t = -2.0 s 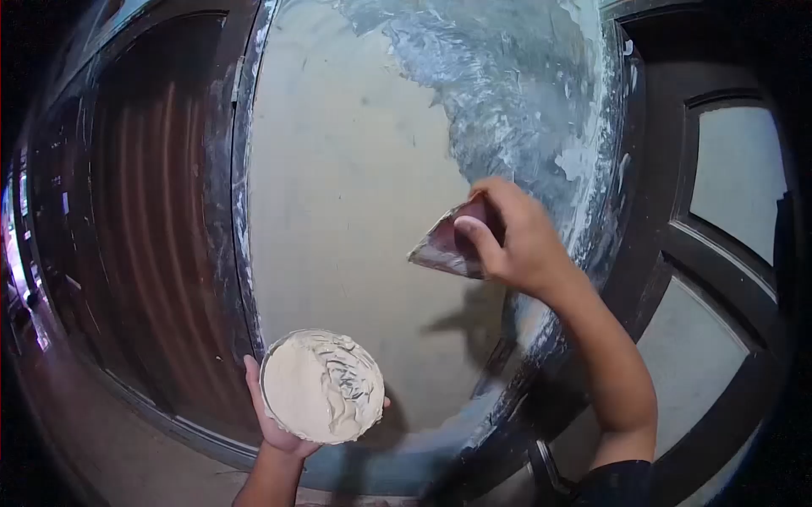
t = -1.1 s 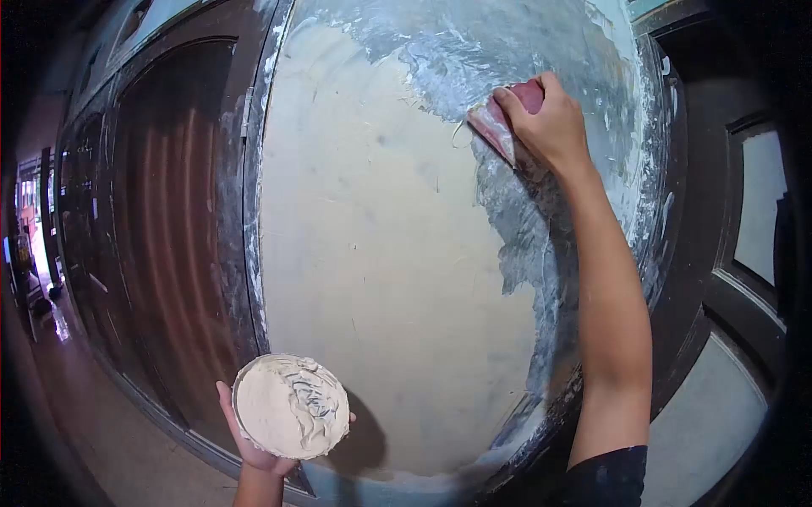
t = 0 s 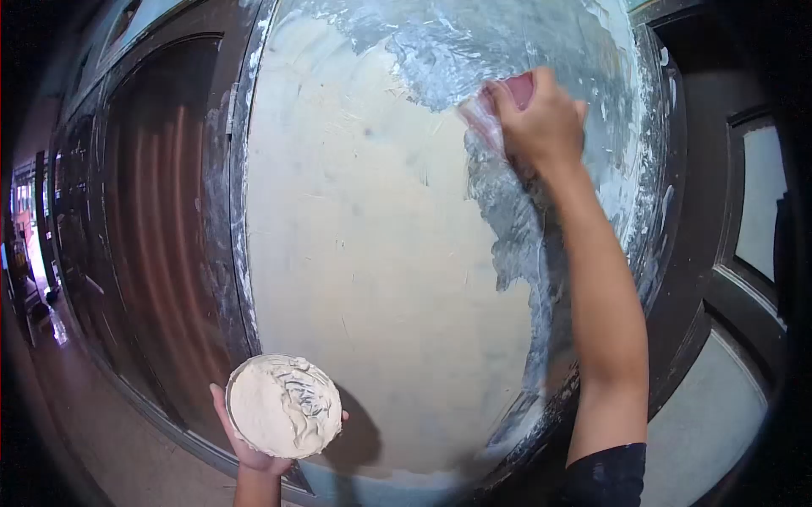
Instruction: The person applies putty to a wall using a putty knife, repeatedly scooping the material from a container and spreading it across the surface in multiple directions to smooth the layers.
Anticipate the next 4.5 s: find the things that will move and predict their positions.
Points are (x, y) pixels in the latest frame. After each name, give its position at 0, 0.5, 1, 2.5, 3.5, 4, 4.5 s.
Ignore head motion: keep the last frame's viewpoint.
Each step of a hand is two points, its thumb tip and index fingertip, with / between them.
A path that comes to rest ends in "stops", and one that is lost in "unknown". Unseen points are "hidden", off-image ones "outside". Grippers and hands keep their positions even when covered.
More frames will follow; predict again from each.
round container of putty: (284, 406) (283, 402) (285, 405) (299, 412) (299, 446) (296, 445) (304, 444)
red putty scraper: (495, 109) (490, 153) (501, 112) (400, 363) (357, 397) (362, 397) (361, 391)
left hand: (210, 384)/(282, 363) (211, 379)/(285, 356) (212, 389)/(291, 364) (223, 370)/(318, 358) (224, 395)/(297, 391) (226, 391)/(293, 391) (241, 388)/(305, 391)
right hand: (483, 96)/(517, 88) (477, 136)/(508, 120) (494, 88)/(528, 88) (402, 419)/(386, 404) (370, 459)/(347, 441) (378, 451)/(358, 437) (361, 449)/(338, 435)

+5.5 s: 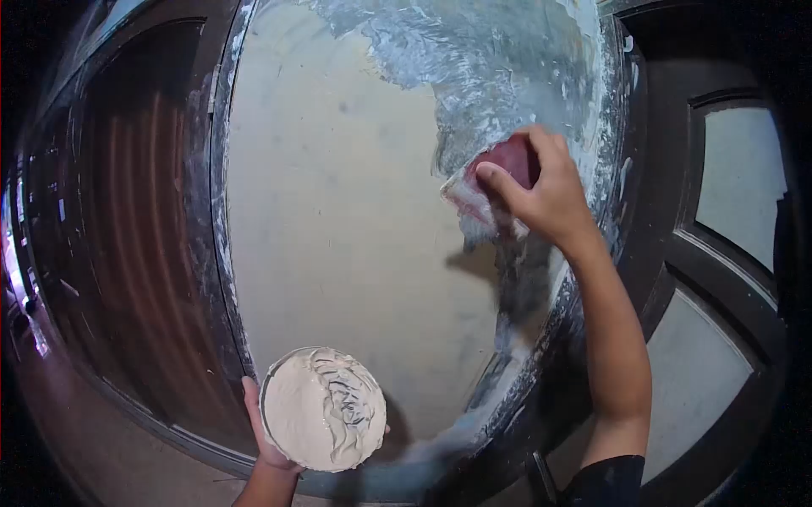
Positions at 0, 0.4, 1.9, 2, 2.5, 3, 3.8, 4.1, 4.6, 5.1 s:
round container of putty: (322, 408) (320, 412) (309, 409) (311, 410) (316, 416) (314, 416) (316, 418) (321, 422) (329, 428) (338, 431)
red putty scraper: (491, 180) (480, 138) (463, 168) (489, 132) (504, 113) (399, 384) (381, 385) stops
left hand: (239, 371)/(313, 354) (229, 392)/(302, 359) (225, 403)/(288, 361) (229, 403)/(296, 362) (225, 405)/(299, 363) (234, 395)/(303, 364) (232, 384)/(309, 361) unknown
right hand: (479, 175)/(507, 145) (473, 129)/(501, 110) (449, 167)/(476, 136) (478, 114)/(510, 104) (514, 95)/(529, 93) (427, 415)/(396, 412) (391, 426)/(384, 411) (397, 420)/(378, 403) (387, 423)/(375, 407) (401, 415)/(388, 400)

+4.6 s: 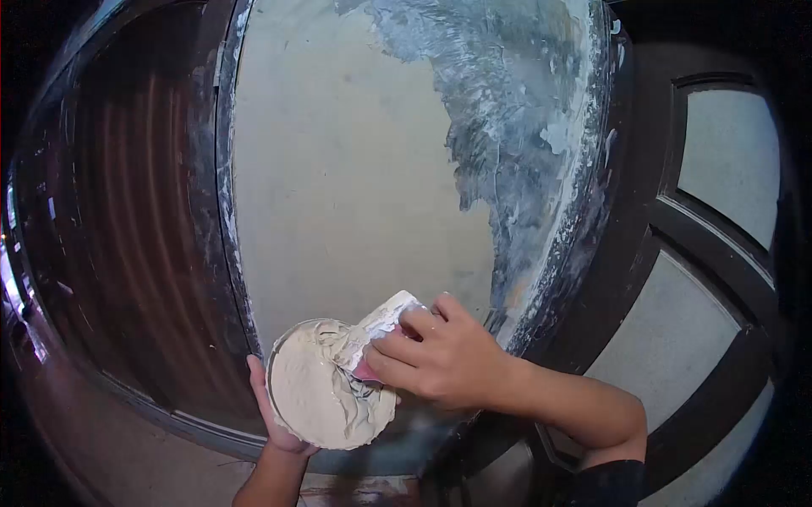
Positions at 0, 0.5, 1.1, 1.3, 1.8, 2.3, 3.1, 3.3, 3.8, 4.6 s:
round container of putty: (330, 384) (339, 388) (336, 372) (339, 381) (323, 390) (328, 391) (321, 393) (325, 397) (326, 398) (330, 404)
red putty scraper: (382, 336) (382, 330) (480, 135) (480, 51) (445, 22) (455, 11) (434, 35) (471, 14) (428, 37) (479, 31)
left hand: (243, 355)/(319, 329) (255, 357)/(329, 334) (249, 351)/(327, 321) (245, 379)/(322, 328) (237, 413)/(293, 347) (238, 416)/(294, 343) (241, 425)/(287, 352) (242, 430)/(287, 354) (250, 430)/(293, 357) (252, 437)/(293, 361)
right hand: (388, 374)/(376, 357) (402, 364)/(389, 348) (468, 123)/(500, 98) (465, 31)/(496, 19) (436, 6)/outside outside (436, 9)/outside outside (418, 26)/(441, 9) (475, 5)/(496, 11)

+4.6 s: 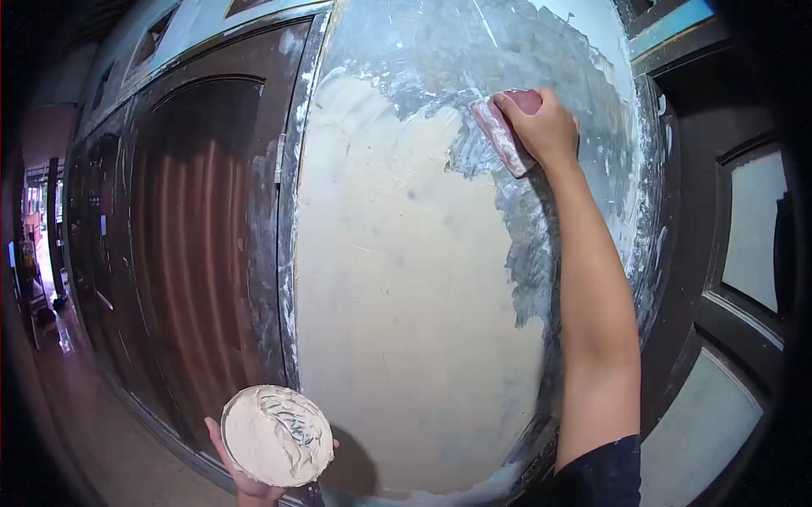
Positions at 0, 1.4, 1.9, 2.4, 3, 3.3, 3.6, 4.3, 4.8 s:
round container of putty: (278, 436) (366, 443) (323, 443) (283, 442) (293, 430) (284, 420) (256, 405) (221, 395) (221, 397)
red putty scraper: (509, 127) (445, 363) (416, 423) (356, 442) (348, 403) (374, 297) (443, 140) (442, 110) (451, 107)
left hand: (205, 416)/(269, 392) (276, 439)/(363, 393) (233, 427)/(312, 391) (201, 414)/(281, 392) (214, 397)/(292, 379) (206, 390)/(289, 372) (188, 387)/(254, 363) (155, 383)/(214, 352) (154, 386)/(211, 354)
right hand: (494, 97)/(528, 100) (470, 399)/(446, 388) (425, 471)/(420, 447) (374, 485)/(357, 467) (390, 416)/(361, 406) (399, 285)/(396, 275) (438, 113)/(467, 108) (430, 83)/(466, 81) (440, 78)/(479, 80)

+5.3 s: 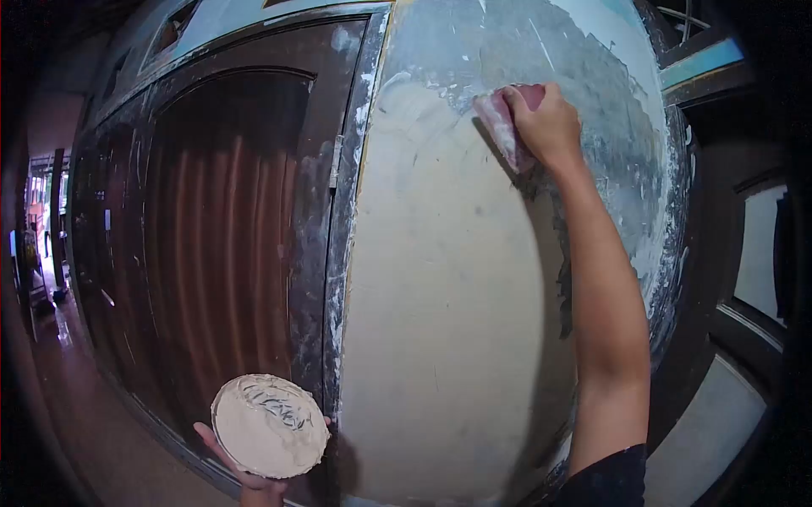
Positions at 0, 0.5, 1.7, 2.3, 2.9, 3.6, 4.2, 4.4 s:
round container of putty: (270, 426) (313, 429) (335, 425) (336, 429) (345, 454) (334, 460) stops
red putty scraper: (509, 122) (403, 308) (426, 449) (407, 446) (465, 385) (591, 394) (571, 426) (567, 424)
left hand: (193, 426)/(255, 379) (224, 420)/(297, 379) (255, 399)/(328, 379) (259, 401)/(336, 383) (266, 419)/(356, 407) (264, 432)/(344, 419) (269, 425)/(352, 418) (270, 426)/(353, 420)
right hand: (511, 87)/(544, 93) (424, 295)/(425, 290) (427, 499)/(416, 478) (408, 486)/(391, 469) (505, 391)/(486, 383) (605, 396)/(606, 388) (586, 425)/(580, 417) (584, 424)/(579, 416)

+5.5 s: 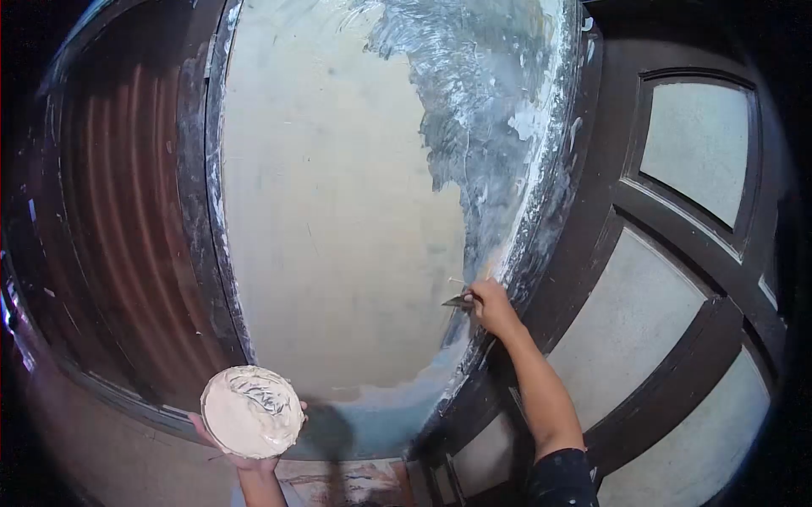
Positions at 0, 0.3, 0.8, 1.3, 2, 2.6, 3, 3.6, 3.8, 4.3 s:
round container of putty: (252, 412) (250, 411) (246, 412) (246, 412) (245, 409) (242, 410) (242, 410) (328, 413) (322, 412) (307, 399)
red putty scraper: (461, 300) (460, 307) (452, 321) (447, 327) (452, 313) (439, 347) (449, 318) (384, 379) (394, 357) (382, 352)
left hand: (186, 419)/(237, 371) (188, 415)/(234, 373) (187, 419)/(233, 374) (184, 416)/(228, 374) (184, 409)/(232, 371) (183, 411)/(230, 371) (181, 406)/(234, 369) (268, 386)/(335, 374) (264, 387)/(334, 376) (240, 378)/(313, 356)
right hand: (473, 296)/(471, 294) (473, 302)/(472, 300) (461, 317)/(461, 313) (457, 323)/(455, 319) (460, 315)/(461, 311) (447, 348)/(447, 343) (458, 320)/(461, 314) (373, 363)/(368, 362) (396, 347)/(399, 341) (394, 395)/(372, 383)

